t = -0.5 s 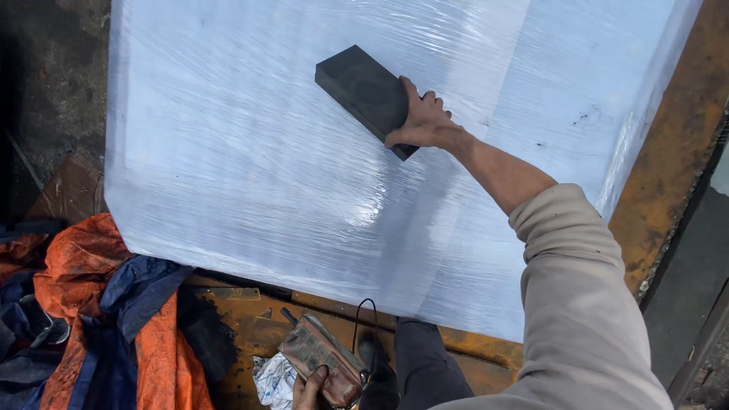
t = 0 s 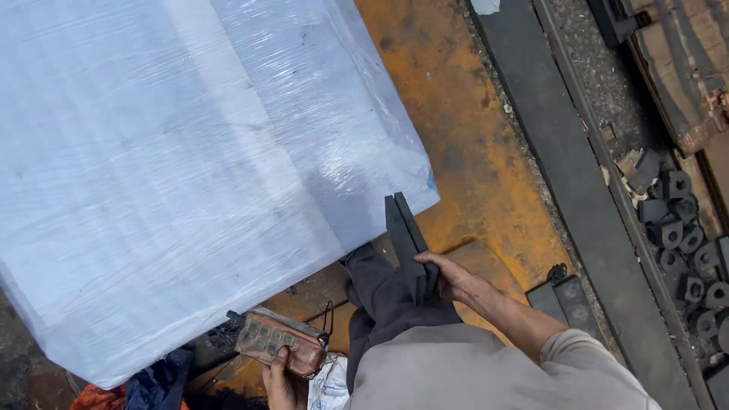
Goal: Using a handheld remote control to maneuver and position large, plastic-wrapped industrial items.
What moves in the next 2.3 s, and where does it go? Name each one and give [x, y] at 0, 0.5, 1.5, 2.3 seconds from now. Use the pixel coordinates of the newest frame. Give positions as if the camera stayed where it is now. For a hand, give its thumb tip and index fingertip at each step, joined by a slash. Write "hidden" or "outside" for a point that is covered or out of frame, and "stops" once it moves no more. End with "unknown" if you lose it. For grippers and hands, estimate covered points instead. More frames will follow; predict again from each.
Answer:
stack of black rubber pads: [410, 248] [512, 248] [515, 393] [476, 190]
worn orange remote control: [280, 342] [319, 327] [401, 298] [362, 277]
left hand: [283, 357]/[278, 340] [318, 327]/[316, 314] [402, 306]/[399, 294] [363, 280]/[354, 268]
right hand: [419, 264]/[416, 272] [524, 241]/[501, 241] [502, 367]/[511, 370] [470, 185]/[466, 176]

